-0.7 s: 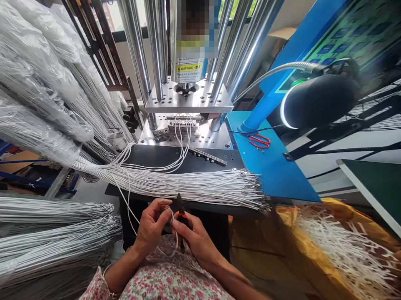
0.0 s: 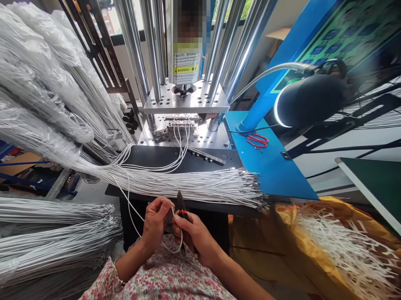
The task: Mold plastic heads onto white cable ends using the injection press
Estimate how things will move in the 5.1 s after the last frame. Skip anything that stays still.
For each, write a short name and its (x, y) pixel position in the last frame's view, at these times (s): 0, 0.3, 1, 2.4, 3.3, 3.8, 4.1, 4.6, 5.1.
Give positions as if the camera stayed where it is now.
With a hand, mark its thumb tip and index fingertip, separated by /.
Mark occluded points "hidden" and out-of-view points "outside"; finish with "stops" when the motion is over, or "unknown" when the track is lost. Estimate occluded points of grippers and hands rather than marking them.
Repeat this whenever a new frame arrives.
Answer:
black and red cutting pliers: (182, 208) (184, 216) (179, 217) (187, 212) (188, 215) (186, 215) (185, 227) (187, 216) (186, 218)
white cable: (178, 228) (165, 218) (167, 216) (179, 230) (180, 207) (181, 208) stops
left hand: (169, 200)/(171, 209) (165, 195)/(168, 204) (166, 197)/(169, 208) (174, 205)/(177, 212) (177, 203)/(174, 216) (178, 211)/(181, 219) (177, 211)/(176, 222) (177, 205)/(176, 216) (179, 211)/(179, 221)
right hand: (175, 214)/(178, 224) (177, 219)/(176, 220) (176, 220)/(175, 218) (179, 216)/(179, 220) (193, 220)/(194, 205) (190, 223)/(190, 206) (183, 237)/(178, 225) (192, 223)/(191, 210) (190, 226)/(187, 226)

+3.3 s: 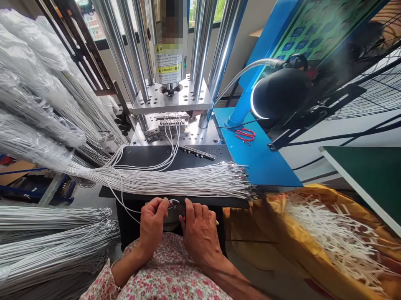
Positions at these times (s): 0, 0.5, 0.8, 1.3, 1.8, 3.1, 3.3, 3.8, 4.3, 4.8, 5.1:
black and red cutting pliers: (180, 210) (179, 211) (177, 222) (180, 211) (179, 213) (182, 223) (182, 225) (183, 226) (188, 230) (194, 229) (194, 233)
white cable: (171, 203) (172, 203) (170, 207) (171, 205) (172, 206) (174, 211) (174, 211) (171, 211) (179, 213) (178, 215) (176, 218)
left hand: (168, 199)/(166, 212) (169, 207)/(172, 214) (168, 206)/(168, 217) (168, 201)/(168, 212) (170, 207)/(171, 216) (175, 208)/(173, 221) (174, 208)/(172, 221) (173, 208)/(172, 224) (179, 211)/(175, 229) (176, 211)/(172, 229) (175, 215)/(170, 234)
right hand: (185, 215)/(186, 200) (183, 219)/(182, 202) (175, 232)/(172, 220) (185, 218)/(184, 205) (183, 221)/(180, 221) (184, 233)/(180, 230) (180, 234)/(180, 235) (179, 240)/(185, 243) (185, 238)/(187, 242) (205, 242)/(199, 247) (204, 251)/(195, 253)

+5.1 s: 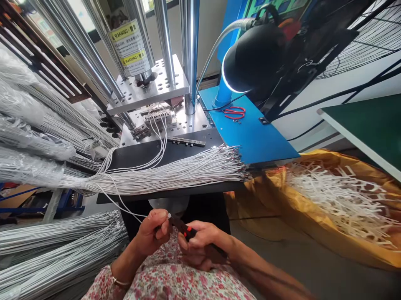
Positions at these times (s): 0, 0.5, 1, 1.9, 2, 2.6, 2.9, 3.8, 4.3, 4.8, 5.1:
black and red cutting pliers: (185, 229) (200, 213) (177, 204) (174, 221) (187, 217) (177, 215) (185, 196) (196, 188) (221, 127) (180, 203) (177, 202)
white cable: (169, 216) (163, 214) (174, 223) (173, 227) (157, 234) (167, 246) (179, 225) (178, 208) (197, 143) (192, 150) (192, 150)
white cable: hidden hidden hidden hidden hidden hidden hidden hidden hidden (170, 200) (165, 214)
left hand: (167, 213)/(165, 232) (150, 203)/(149, 221) (169, 215)/(166, 233) (170, 230)/(162, 248) (154, 221)/(144, 240) (169, 211)/(165, 228) (166, 203)/(172, 202) (179, 215)/(179, 231) unknown
right hand: (194, 246)/(188, 248) (198, 221)/(196, 221) (168, 217)/(172, 219) (175, 233)/(180, 235) (185, 223)/(192, 228) (169, 222)/(172, 228) (176, 202)/(177, 207) (183, 190)/(184, 195) (213, 136)/(219, 138) (168, 208)/(172, 209) (165, 205)/(170, 212)

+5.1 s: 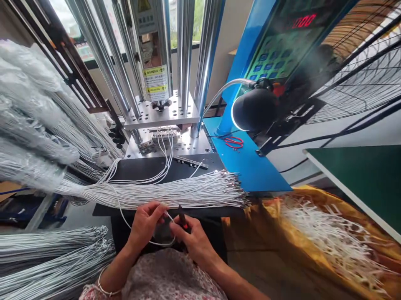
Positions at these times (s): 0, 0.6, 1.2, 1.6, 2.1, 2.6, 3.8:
black and red cutting pliers: (183, 221) (178, 223) (175, 225) (175, 228) (178, 235) (181, 257) (177, 229)
white cable: (170, 233) (157, 220) (161, 225) (161, 225) (164, 216) (165, 238) (165, 225)
left hand: (167, 205)/(170, 210) (156, 197)/(159, 205) (161, 205)/(166, 209) (162, 206)/(167, 212) (170, 221)/(167, 228) (160, 238)/(157, 248) (165, 222)/(167, 236)

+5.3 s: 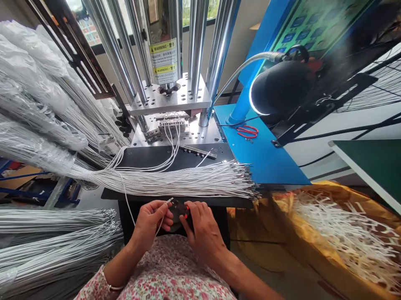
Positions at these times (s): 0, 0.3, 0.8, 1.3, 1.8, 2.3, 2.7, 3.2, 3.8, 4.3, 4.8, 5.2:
black and red cutting pliers: (182, 208) (184, 211) (180, 213) (189, 197) (181, 193) (182, 202) (179, 202) (173, 212) (172, 212) (171, 216) (172, 219) (173, 221)
white cable: (162, 218) (164, 222) (169, 209) (168, 221) (170, 224) (169, 218) (168, 219) (155, 215) (157, 217) (154, 218) (158, 220) (159, 223)
left hand: (169, 203)/(172, 206) (170, 205)/(172, 207) (171, 206)/(172, 210) (173, 208)/(175, 213) (178, 210)/(176, 214) (167, 196)/(167, 199) (163, 197)/(163, 201) (157, 192)/(156, 196) (159, 194)/(158, 199) (161, 195)/(159, 199) (161, 198)/(160, 201) (161, 201)/(161, 207)
right hand: (184, 214)/(183, 206) (189, 215)/(186, 204) (188, 218)/(184, 210) (181, 202)/(179, 201) (175, 203)/(174, 199) (173, 209)/(174, 208) (168, 210)/(171, 212) (173, 217)/(171, 211) (172, 217)/(169, 215) (168, 225)/(168, 229) unknown

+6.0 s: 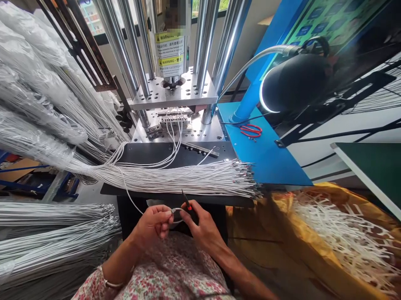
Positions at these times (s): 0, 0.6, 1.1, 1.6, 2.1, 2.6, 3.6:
black and red cutting pliers: (189, 208) (188, 214) (183, 213) (185, 210) (184, 211) (181, 215) (188, 216)
left hand: (171, 212)/(170, 217) (175, 205)/(174, 211) (177, 209)/(176, 213) (177, 210)/(177, 212) (176, 210)/(176, 212) (174, 210)/(173, 213) (174, 217)/(179, 218)
right hand: (181, 212)/(182, 213) (195, 221)/(191, 203) (193, 224)/(187, 208) (199, 220)/(193, 201) (198, 223)/(190, 204) (191, 226)/(183, 215) (187, 217)/(184, 216)

